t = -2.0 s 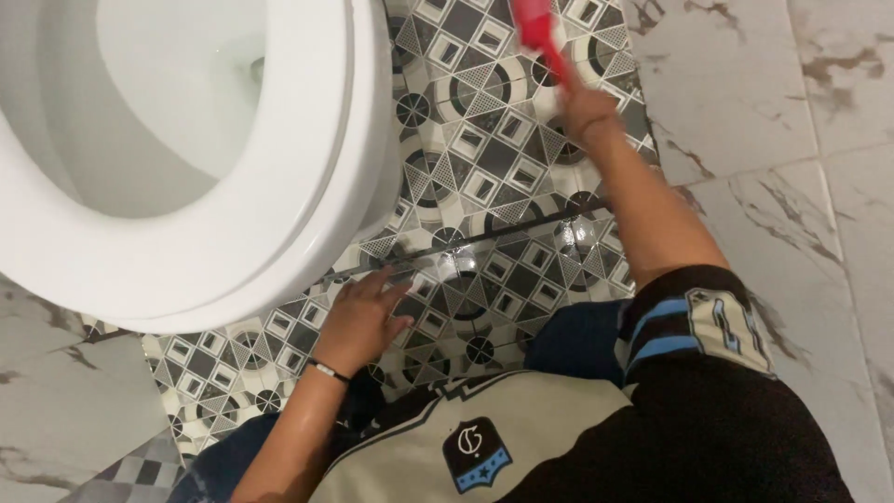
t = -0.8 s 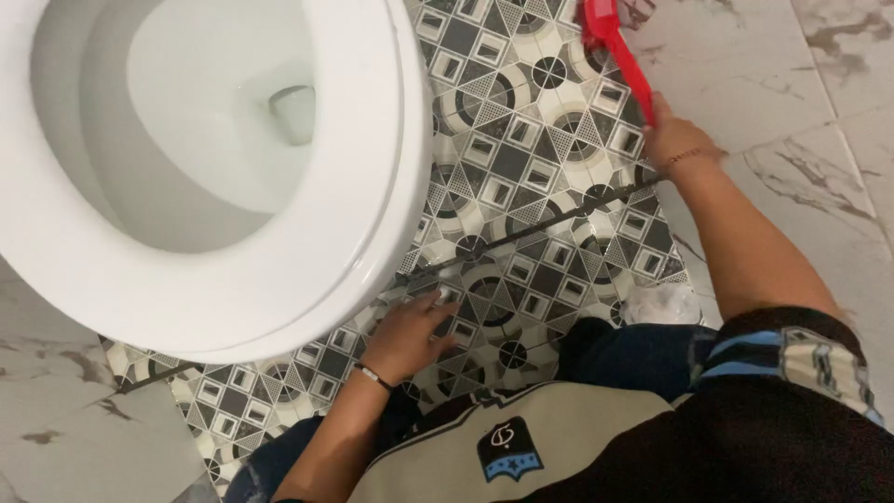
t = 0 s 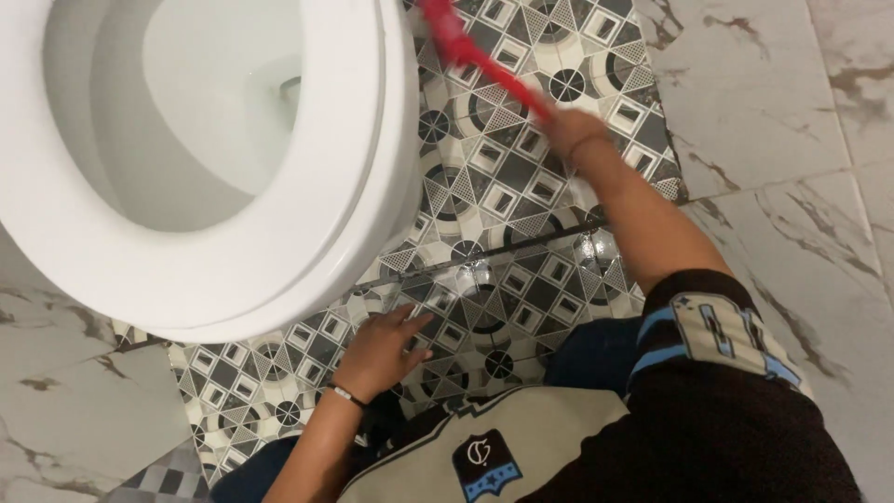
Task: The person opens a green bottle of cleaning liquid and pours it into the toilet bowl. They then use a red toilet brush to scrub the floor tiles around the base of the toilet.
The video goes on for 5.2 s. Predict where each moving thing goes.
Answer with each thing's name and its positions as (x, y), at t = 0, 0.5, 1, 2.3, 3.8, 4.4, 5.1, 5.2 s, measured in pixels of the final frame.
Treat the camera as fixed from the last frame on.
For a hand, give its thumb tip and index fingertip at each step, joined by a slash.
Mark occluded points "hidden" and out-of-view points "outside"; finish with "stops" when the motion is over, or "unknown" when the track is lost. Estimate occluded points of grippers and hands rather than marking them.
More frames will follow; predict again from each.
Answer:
red toilet brush: (496, 74) (557, 40) (594, 32) (574, 59) (571, 113) (459, 105) outside (473, 32)
left hand: (428, 355)/(429, 315) (430, 355)/(429, 314) (426, 357)/(424, 318) (424, 365)/(421, 324) (406, 368)/(410, 326) (406, 370)/(405, 329) (406, 363)/(399, 330) (401, 364)/(393, 336)
right hand: (543, 124)/(538, 90) (568, 100)/(572, 67) (585, 81)/(598, 44) (586, 116)/(589, 80) (590, 173)/(594, 133) (516, 135)/(509, 97) (551, 38)/(557, 0) (513, 64)/(511, 26)

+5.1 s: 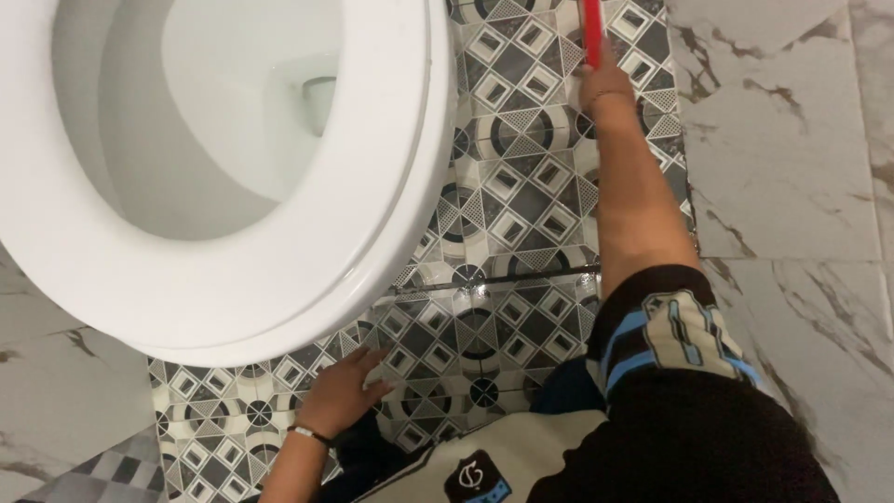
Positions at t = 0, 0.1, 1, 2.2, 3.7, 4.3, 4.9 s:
red toilet brush: (592, 25) (501, 61) (513, 117) (555, 126) (505, 236) (561, 195) (644, 180)
left hand: (388, 387)/(385, 351) (382, 387)/(377, 356) (386, 392)/(383, 352) (385, 403)/(384, 360) (389, 378)/(396, 338) stops
right hand: (577, 79)/(588, 43) (536, 99)/(539, 62) (560, 147)/(557, 111) (584, 179)/(596, 152) (562, 273)/(566, 236) (602, 255)/(609, 226) (646, 250)/(666, 224)

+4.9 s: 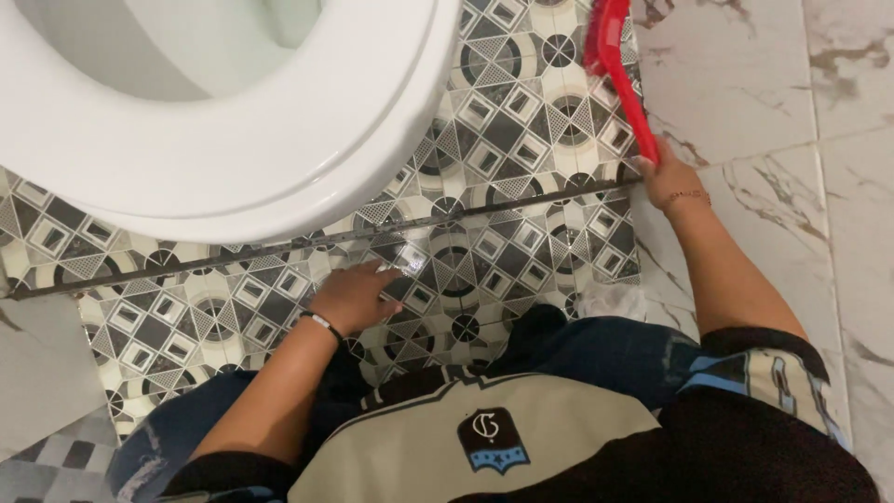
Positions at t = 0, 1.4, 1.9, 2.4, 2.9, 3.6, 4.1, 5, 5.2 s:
red toilet brush: (624, 92) (620, 88) (607, 77) (590, 71) (545, 73) (522, 71) (554, 43) (500, 33) (596, 32)
left hand: (397, 311)/(397, 271) (389, 310)/(390, 271) (387, 309)/(386, 269) (386, 308)/(384, 270) (387, 310)/(388, 272) (394, 313)/(393, 272) (396, 319)/(392, 278) (394, 322)/(387, 283) (392, 330)/(385, 292)
right hand: (628, 161)/(644, 136) (616, 154)/(632, 131) (609, 140)/(620, 123) (591, 130)/(598, 119) (567, 134)/(583, 115) (562, 125)/(571, 110) (571, 94)/(587, 82) (535, 83)/(542, 72) (595, 64)/(609, 51)

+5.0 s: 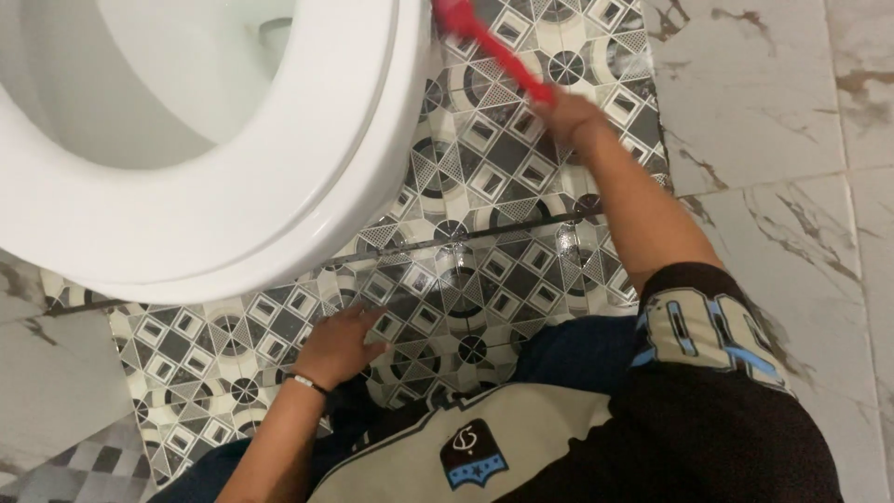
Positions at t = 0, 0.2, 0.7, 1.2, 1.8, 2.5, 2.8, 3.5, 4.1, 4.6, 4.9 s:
red toilet brush: (503, 57) (604, 53) (610, 55) (575, 79) (568, 20) outside outside (547, 75) (536, 17) (575, 20) (585, 35)
left hand: (386, 350)/(382, 309) (384, 357)/(381, 318) (384, 346)/(381, 304) (379, 338)/(376, 299) (383, 342)/(377, 308) (392, 330)/(385, 300) (388, 331)/(381, 301) (392, 330)/(384, 297) (386, 341)/(378, 307) stops
right hand: (538, 107)/(547, 95) (602, 87)/(619, 72) (636, 85)/(628, 39) (598, 87)/(602, 106) (583, 75)/(584, 66) (719, 8)/outside (715, 37)/(640, 17) (664, 120)/(578, 106) (571, 109)/(536, 83) (662, 89)/(596, 65) (676, 97)/(624, 84)

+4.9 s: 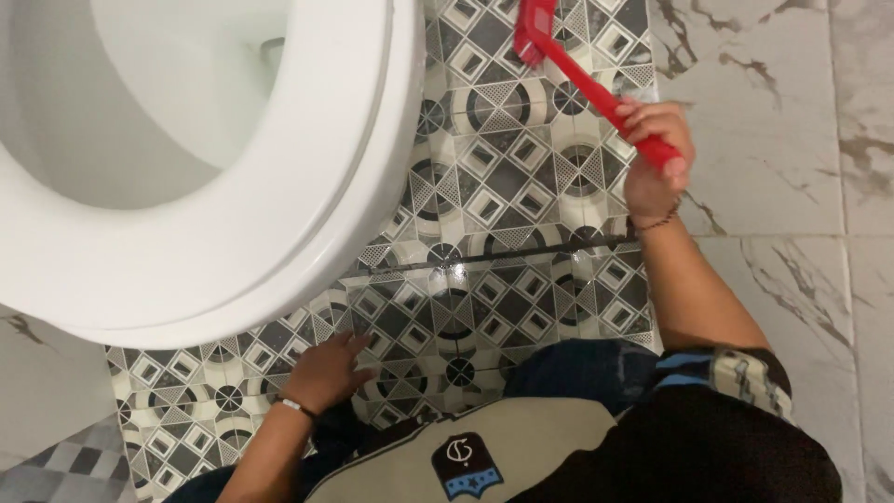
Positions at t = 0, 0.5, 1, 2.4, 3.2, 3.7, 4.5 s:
red toilet brush: (587, 87) (585, 123) (579, 61) (603, 155) (566, 165) (565, 132) (578, 202)
left hand: (374, 369)/(367, 332) (372, 363)/(373, 320) (441, 372)/(462, 327) (387, 196)/(398, 110) (364, 163)/(403, 36) (370, 160)/(419, 34) (372, 150)/(417, 29)
right hand: (677, 162)/(625, 137) (647, 210)/(661, 172) (613, 119)/(619, 83) (633, 203)/(633, 166) (627, 233)/(624, 189) (613, 203)/(614, 164) (636, 275)/(633, 225)

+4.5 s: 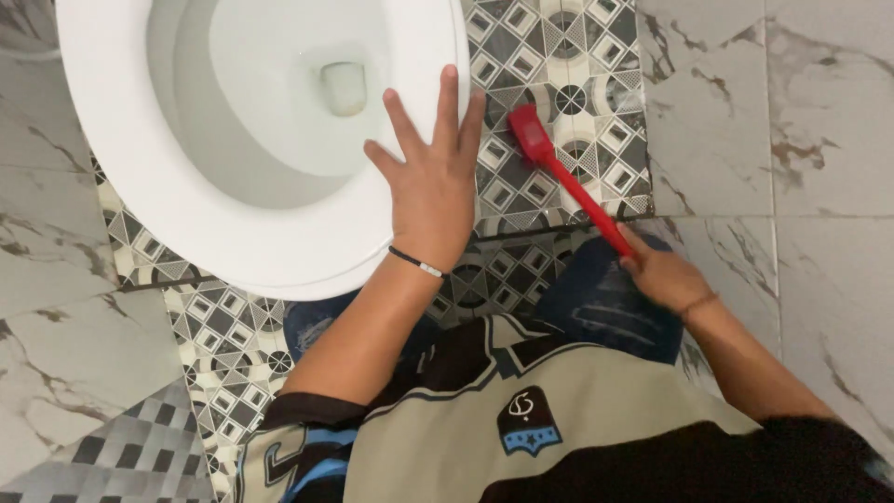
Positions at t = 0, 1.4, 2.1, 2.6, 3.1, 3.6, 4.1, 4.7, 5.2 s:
red toilet brush: (577, 191) (585, 148) (481, 76) (473, 68) (474, 59) (510, 120) (512, 160) (599, 138) (614, 133)
right hand: (622, 247)/(620, 208) (616, 212)/(622, 176) (523, 120)/(526, 89) (519, 105)/(520, 82) (527, 103)/(531, 76) (568, 162)/(568, 135) (564, 211)/(569, 185) (611, 193)/(619, 175) (619, 196)/(629, 182)

